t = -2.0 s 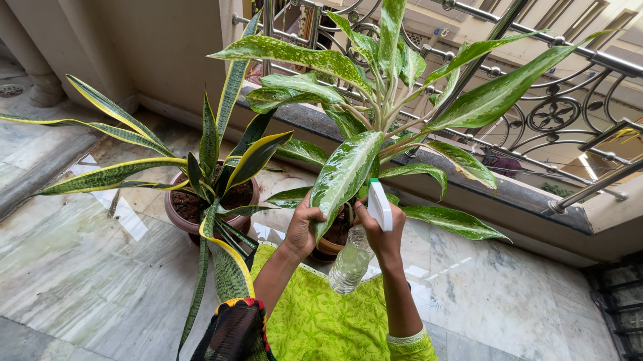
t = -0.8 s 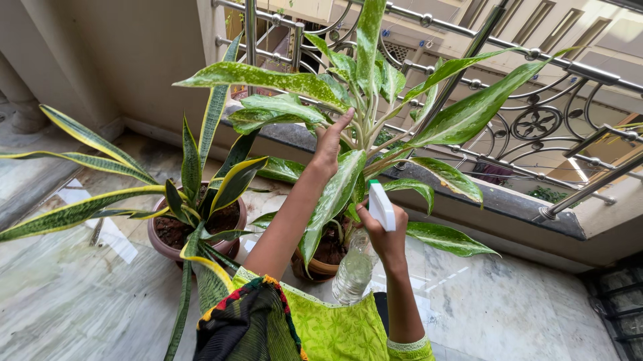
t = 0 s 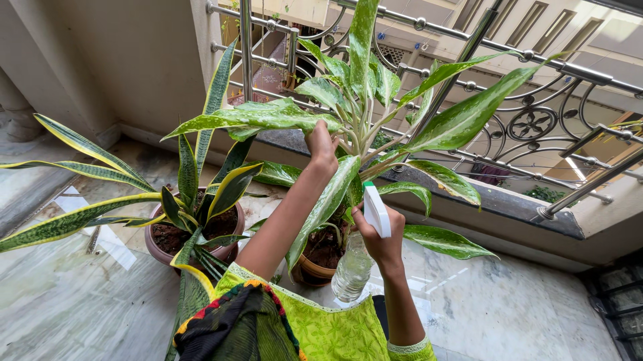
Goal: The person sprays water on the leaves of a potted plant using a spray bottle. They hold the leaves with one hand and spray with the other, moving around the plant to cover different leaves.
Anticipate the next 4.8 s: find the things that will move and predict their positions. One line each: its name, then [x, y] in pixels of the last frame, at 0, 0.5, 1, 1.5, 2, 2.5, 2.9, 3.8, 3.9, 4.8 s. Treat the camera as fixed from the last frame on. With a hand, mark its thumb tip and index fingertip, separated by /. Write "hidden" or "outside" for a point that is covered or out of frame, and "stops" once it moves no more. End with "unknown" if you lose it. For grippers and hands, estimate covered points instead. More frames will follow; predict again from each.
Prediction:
clear spray bottle with white trigger head: [359, 252] [347, 245] [342, 244] [338, 247] [328, 251] [317, 262] [311, 268] [299, 280] [297, 282] [285, 294]
left hand: [323, 124]/[329, 128] [315, 136]/[324, 137] [319, 142]/[327, 141] [304, 152]/[311, 147] [286, 164]/[288, 158] [276, 166]/[284, 159] [272, 166]/[276, 159] [249, 175]/[264, 161] stops
right hand: [355, 209]/[357, 208] [341, 203]/[345, 202] [335, 201]/[337, 198] [329, 202]/[332, 200] [315, 205]/[318, 203] [298, 216]/[302, 212] [289, 223]/[297, 219] [274, 240]/[285, 231] [271, 244]/[282, 236] [251, 256]/[260, 245]

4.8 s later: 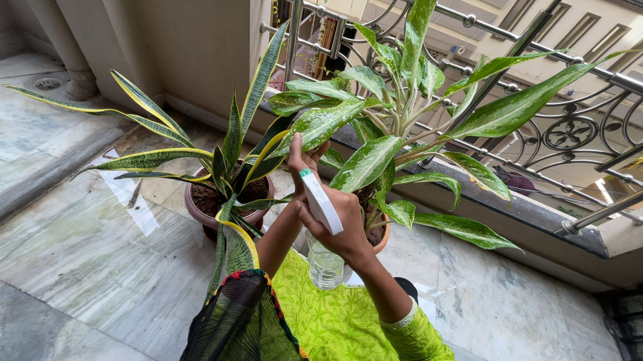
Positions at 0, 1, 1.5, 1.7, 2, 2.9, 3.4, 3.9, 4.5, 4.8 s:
clear spray bottle with white trigger head: [323, 244] [323, 246] [346, 242] [357, 243] [379, 246] [416, 251] [423, 254] [420, 248] [423, 250] [431, 250]
left hand: [294, 136]/[308, 127] [314, 138]/[324, 149] [336, 143]/[323, 118] [350, 145]/[337, 119] [378, 155]/[381, 145] [427, 143]/[431, 155] [436, 129]/[443, 140] [447, 156]/[446, 156] [446, 166]/[444, 166] [447, 166]/[446, 165]
right hand: [297, 206]/[305, 198] [301, 211]/[308, 202] [335, 199]/[340, 196] [351, 199]/[355, 197] [379, 201]/[383, 201] [420, 207]/[422, 208] [426, 211]/[428, 213] [425, 207]/[428, 209] [431, 207]/[433, 209] [444, 211]/[446, 211]

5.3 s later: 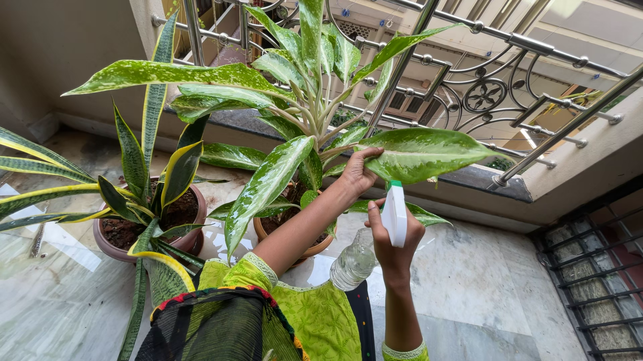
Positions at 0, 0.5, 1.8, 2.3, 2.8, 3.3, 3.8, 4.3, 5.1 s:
clear spray bottle with white trigger head: [364, 246] [376, 247] [401, 251] [375, 244] [363, 239] [363, 240] [353, 251] [343, 270] [310, 292]
left hand: [380, 149]/[382, 147] [390, 149]/[389, 146] [397, 147]/[394, 143] [370, 164]/[365, 154] [351, 154]/[355, 153] [354, 174]/[358, 171] [331, 204]/[343, 200] [287, 184]/[299, 182] [291, 162]/[290, 151]
right hand: [371, 205]/[375, 204] [389, 207]/[391, 205] [424, 211]/[423, 211] [384, 202]/[385, 202] [364, 198]/[366, 199] [367, 201]/[367, 200] [346, 215]/[348, 214] [338, 238]/[340, 232] [307, 251]/[309, 252]

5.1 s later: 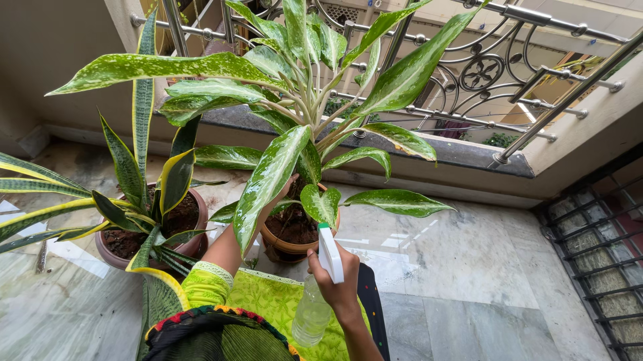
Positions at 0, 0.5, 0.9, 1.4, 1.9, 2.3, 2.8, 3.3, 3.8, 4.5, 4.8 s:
clear spray bottle with white trigger head: [316, 293] [314, 286] [316, 277] [314, 278] [309, 281] [299, 284] [290, 291] [281, 299] [272, 295] [233, 291] [226, 296]
left hand: [286, 159]/[285, 149] [276, 149]/[297, 147] [259, 132]/[291, 132] [263, 139]/[296, 141] [258, 155]/[289, 154] [247, 169]/[278, 162] [245, 182]/[274, 175] [250, 189]/[277, 182] [242, 187]/[273, 182] [184, 199]/[204, 187] [175, 198]/[185, 192]
right hand: [310, 251]/[312, 252] [308, 246]/[310, 246] [308, 238]/[309, 237] [306, 240]/[308, 241] [300, 245]/[303, 243] [289, 246]/[292, 245] [278, 254]/[283, 252] [268, 265]/[274, 258] [253, 264]/[262, 256] [211, 263]/[218, 255] [198, 269]/[206, 261]

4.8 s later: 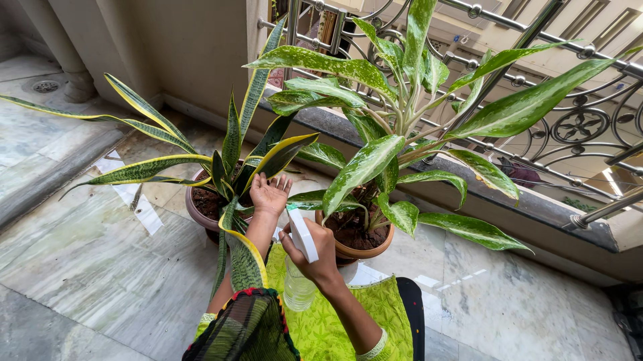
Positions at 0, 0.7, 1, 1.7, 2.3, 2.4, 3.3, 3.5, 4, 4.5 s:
clear spray bottle with white trigger head: [297, 267] [296, 271] [294, 269] [304, 267] [310, 288] [311, 295] [321, 315] [320, 313] [337, 299] [353, 299]
left hand: [255, 175]/[262, 172] [256, 168]/[267, 163] [257, 154]/[273, 153] [272, 152]/[283, 154] [278, 167]/[286, 169] [275, 169]/[283, 169] [277, 190]/[300, 182] [279, 189]/[294, 180] [316, 179]/[327, 176] [351, 210]/[348, 184]
right hand: [281, 235]/[288, 231] [273, 235]/[282, 234] [274, 237]/[282, 234] [289, 235]/[295, 232] [294, 255]/[301, 251] [295, 264]/[303, 260] [297, 280]/[306, 277] [297, 280]/[307, 273] [321, 265]/[328, 259] [338, 261]/[345, 257]

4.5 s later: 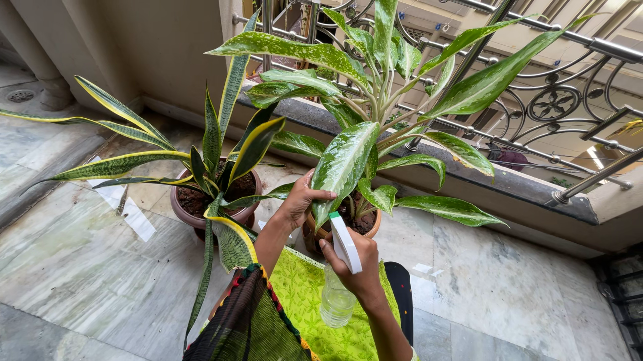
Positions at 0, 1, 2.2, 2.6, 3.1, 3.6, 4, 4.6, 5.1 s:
clear spray bottle with white trigger head: [338, 278] [348, 249] [359, 247] [353, 257] [345, 264] [338, 270] [336, 270] [324, 270] [317, 274]
left hand: [334, 194]/[331, 170] [331, 193]/[331, 167] [304, 199]/[321, 202] [301, 199]/[317, 198] [303, 198]/[312, 196] [303, 200]/[314, 200] [298, 199]/[307, 196] [284, 203]/[292, 200] [277, 203]/[291, 200]
right hand: [322, 243]/[329, 239] [346, 210]/[350, 209] [360, 208]/[362, 206] [352, 219]/[355, 219] [339, 228]/[343, 231] [332, 230]/[336, 236] [328, 233]/[331, 237] [311, 236]/[317, 235] [298, 238]/[304, 236]

